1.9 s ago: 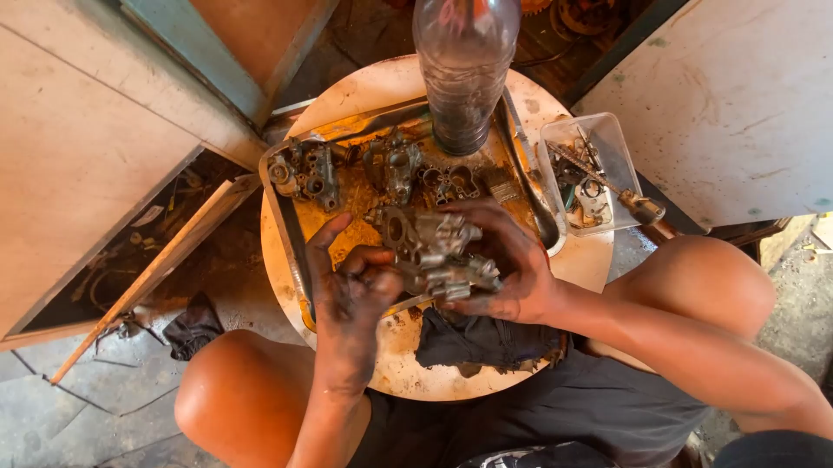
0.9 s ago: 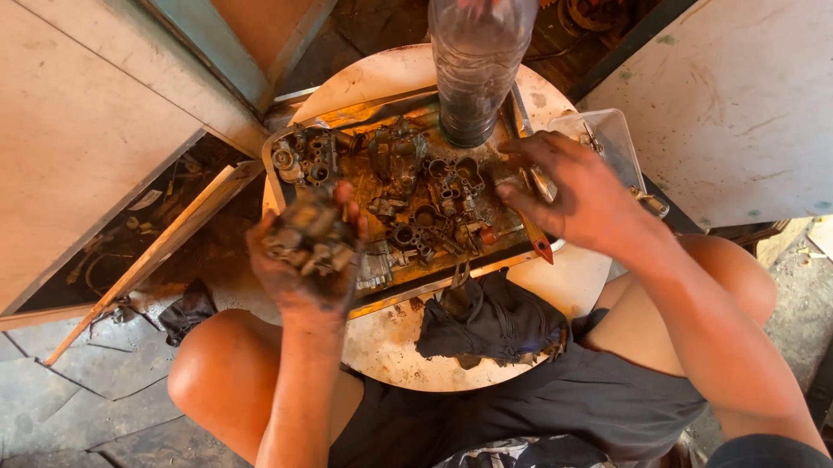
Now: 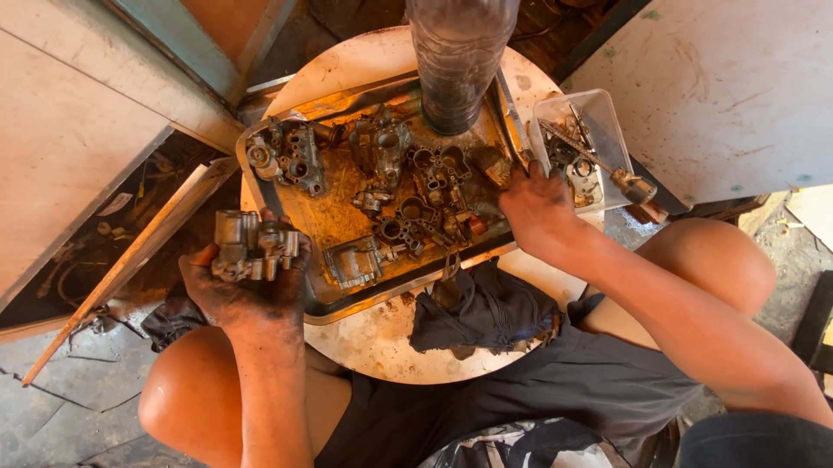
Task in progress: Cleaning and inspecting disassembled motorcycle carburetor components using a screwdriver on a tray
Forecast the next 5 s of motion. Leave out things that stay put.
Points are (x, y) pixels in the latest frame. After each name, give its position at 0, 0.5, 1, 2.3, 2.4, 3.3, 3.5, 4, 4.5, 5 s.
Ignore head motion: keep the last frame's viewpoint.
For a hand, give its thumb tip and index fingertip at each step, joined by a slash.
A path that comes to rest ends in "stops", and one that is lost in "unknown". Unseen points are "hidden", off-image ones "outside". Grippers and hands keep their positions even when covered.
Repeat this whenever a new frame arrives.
grey metal carburetor body: (258, 246) (282, 248) (325, 244) (365, 237) (363, 238) (328, 230) (318, 229) (304, 228) (294, 227) (292, 229)
long screwdriver with yellow-black handle: (612, 172) (592, 156) (690, 129) (454, 331) (448, 328) (459, 291) (462, 284) (450, 271) (438, 256) (443, 261)
left hand: (215, 240)/(245, 225) (225, 236)/(269, 204) (272, 212)/(336, 205) (352, 213)/(369, 220) (344, 215)/(360, 207) (318, 218)/(287, 210) (312, 220)/(290, 205) (301, 217)/(287, 205) (285, 221)/(266, 215) (291, 221)/(258, 215)
right hand: (521, 221)/(525, 211) (589, 203)/(603, 158) (675, 122)/(711, 108) (522, 324)/(512, 295) (519, 323)/(511, 291) (505, 302)/(499, 281) (516, 315)/(502, 283) (505, 300)/(507, 250) (499, 282)/(499, 225) (506, 296)/(509, 231)

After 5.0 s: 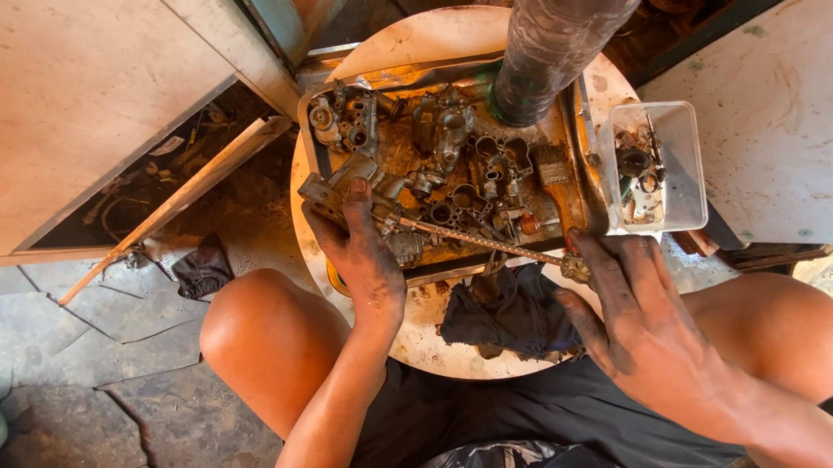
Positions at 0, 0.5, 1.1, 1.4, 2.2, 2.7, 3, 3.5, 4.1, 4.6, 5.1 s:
long screwdriver with yellow-black handle: (527, 254) (537, 276) (531, 273) (532, 279) (533, 276) (547, 283) (541, 276) (533, 267) (534, 272) (545, 267) (549, 271)
left hand: (357, 187)/(317, 177) (354, 200)/(309, 199) (354, 194)/(315, 176) (367, 196)/(332, 177) (359, 195)/(334, 180) (353, 197)/(329, 181) (347, 201)/(314, 189) (350, 198)/(330, 189) (344, 200)/(317, 193) (344, 201)/(330, 184) (355, 201)/(339, 187)
right hand: (561, 302)/(580, 235) (565, 305)/(578, 286) (571, 321)/(575, 274) (562, 324)/(577, 285) (571, 333)/(583, 251) (600, 322)/(635, 303) (646, 299)/(613, 228) (625, 313)/(612, 223) (638, 295)/(605, 219) (613, 317)/(630, 228) (591, 341)/(640, 216)

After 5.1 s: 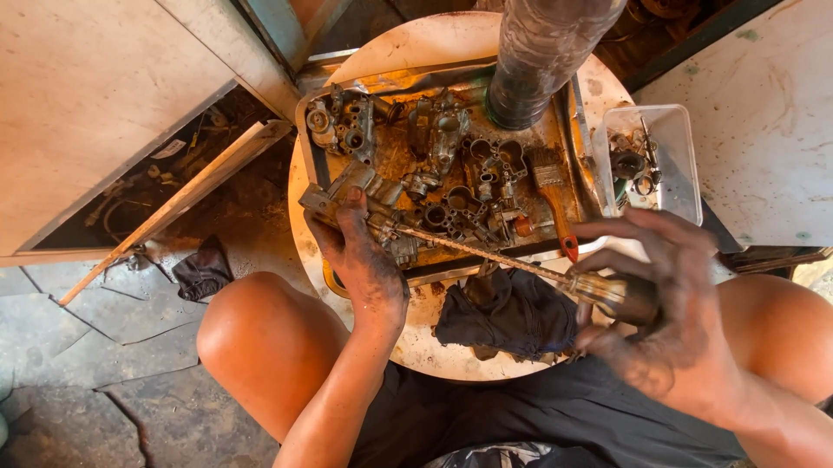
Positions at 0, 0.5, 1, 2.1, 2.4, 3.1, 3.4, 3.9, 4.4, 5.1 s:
long screwdriver with yellow-black handle: (536, 270) (534, 284) (531, 269) (529, 277) (543, 271) (535, 264) (529, 270) (527, 272) (565, 273) (542, 259)
left hand: (348, 202)/(334, 189) (347, 205)/(323, 190) (343, 202)/(323, 188) (369, 234)/(370, 203) (346, 204)/(334, 187) (341, 203)/(332, 186) (348, 202)/(337, 182) (349, 205)/(338, 182) (351, 206)/(334, 181) (326, 204)/(319, 184)
right hand: (577, 339)/(625, 216) (558, 321)/(607, 269) (566, 314)/(597, 265) (606, 302)/(570, 234) (577, 307)/(665, 256) (559, 294)/(574, 244) (541, 308)/(560, 245) (559, 316)/(573, 265) (614, 314)/(649, 277) (614, 311)/(619, 267)

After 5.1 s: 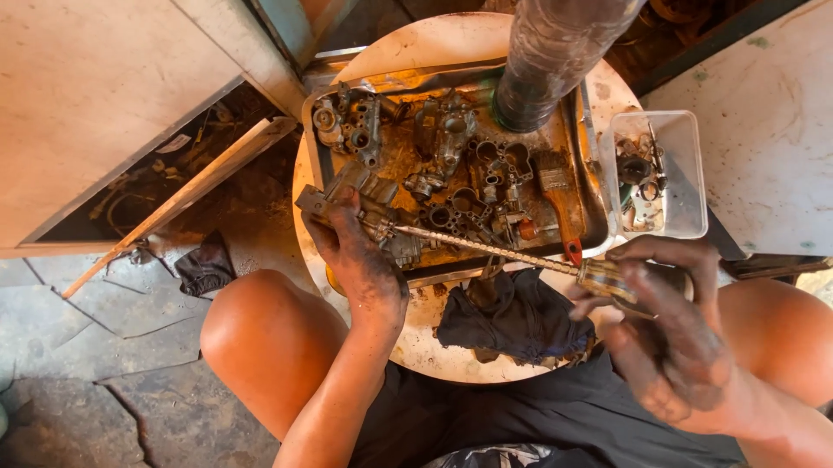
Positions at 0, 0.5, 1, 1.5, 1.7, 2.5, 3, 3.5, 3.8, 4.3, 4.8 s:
grey metal carburetor body: (349, 200) (346, 204) (353, 202) (356, 202) (378, 207) (405, 207) (404, 208) (405, 206) (406, 205) (407, 202) (407, 196)
long screwdriver with yellow-black handle: (547, 264) (532, 282) (539, 266) (524, 263) (533, 259) (507, 213) (496, 220) (498, 219) (493, 213) (489, 212) (476, 216)
left hand: (331, 205)/(324, 184) (329, 209)/(316, 194) (337, 211)/(319, 193) (340, 216)/(337, 195) (361, 207)/(331, 201) (414, 220)/(350, 200) (402, 210)/(356, 187) (422, 224)/(374, 191) (412, 212)/(370, 181) (413, 214)/(366, 186) (417, 205)/(366, 178)
right hand: (619, 318)/(625, 275) (618, 293)/(634, 239) (581, 302)/(590, 259) (562, 295)/(571, 250) (545, 275)/(565, 251) (461, 268)/(463, 244) (465, 242)/(484, 260) (475, 252)/(466, 266) (450, 242)/(462, 228) (459, 235)/(460, 235) (479, 225)/(471, 233)

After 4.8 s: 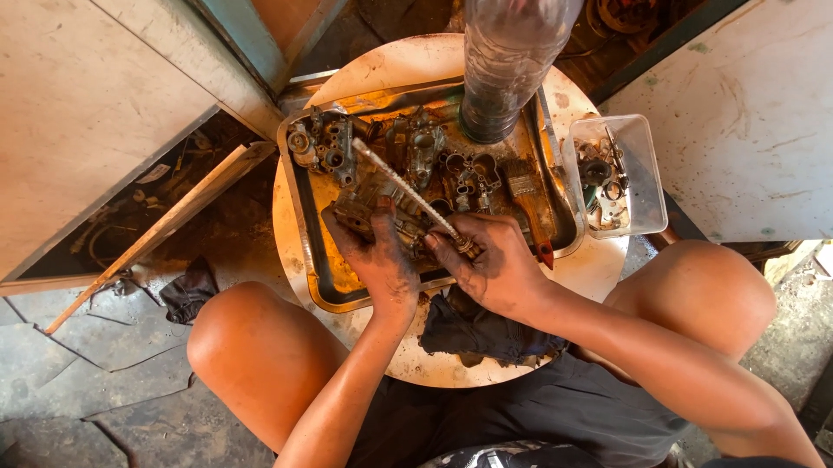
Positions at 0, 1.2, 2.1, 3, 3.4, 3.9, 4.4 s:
grey metal carburetor body: (379, 209) (387, 209) (384, 207) (348, 197) (330, 195) (343, 196) (338, 193)
long screwdriver with yellow-black handle: (444, 224) (452, 215) (444, 216) (462, 273) (455, 283) (464, 264) (466, 258)
left hand: (390, 217)/(338, 195) (398, 194)/(346, 190) (389, 201)/(340, 185) (336, 179)/(345, 188) (323, 187)/(326, 188) (343, 185)/(348, 181) (347, 192)/(336, 187)
right hand: (447, 231)/(441, 239) (430, 249)/(428, 224) (440, 242)/(442, 250) (488, 281)/(449, 274) (476, 281)/(436, 282) (487, 278)/(458, 253) (489, 270)/(462, 254)

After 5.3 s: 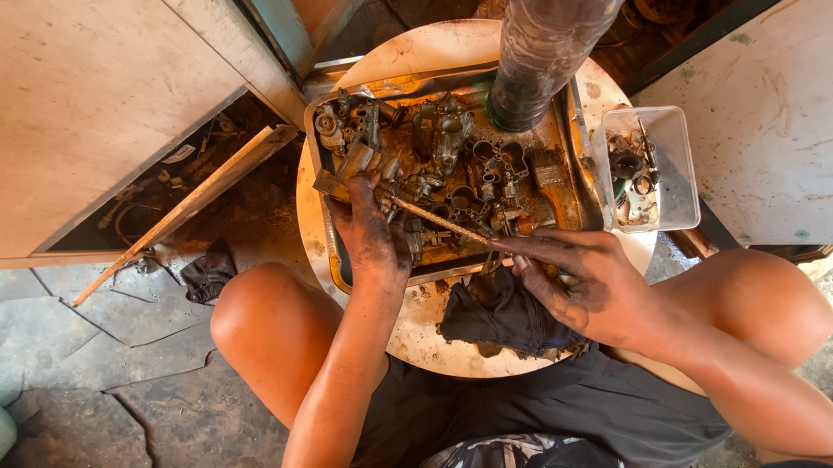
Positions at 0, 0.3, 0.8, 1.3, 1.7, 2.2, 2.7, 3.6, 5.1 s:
long screwdriver with yellow-black handle: (496, 246) (495, 250) (493, 253) (499, 250) (501, 250) (505, 252) (506, 253) (515, 253) (521, 253)
left hand: (354, 178)/(365, 183) (378, 166)/(344, 184) (382, 166)/(348, 181) (379, 170)/(351, 181) (379, 170)/(334, 183) (374, 177)/(303, 175) (369, 176)/(312, 167) (355, 181)/(353, 177) (376, 176)/(339, 181)
right hand: (518, 265)/(493, 241) (519, 271)/(491, 249) (512, 263)/(487, 241) (520, 264)/(495, 242) (524, 264)/(494, 245) (521, 272)/(520, 260) (524, 285)/(521, 266) (552, 273)/(509, 244) (555, 276)/(536, 247)

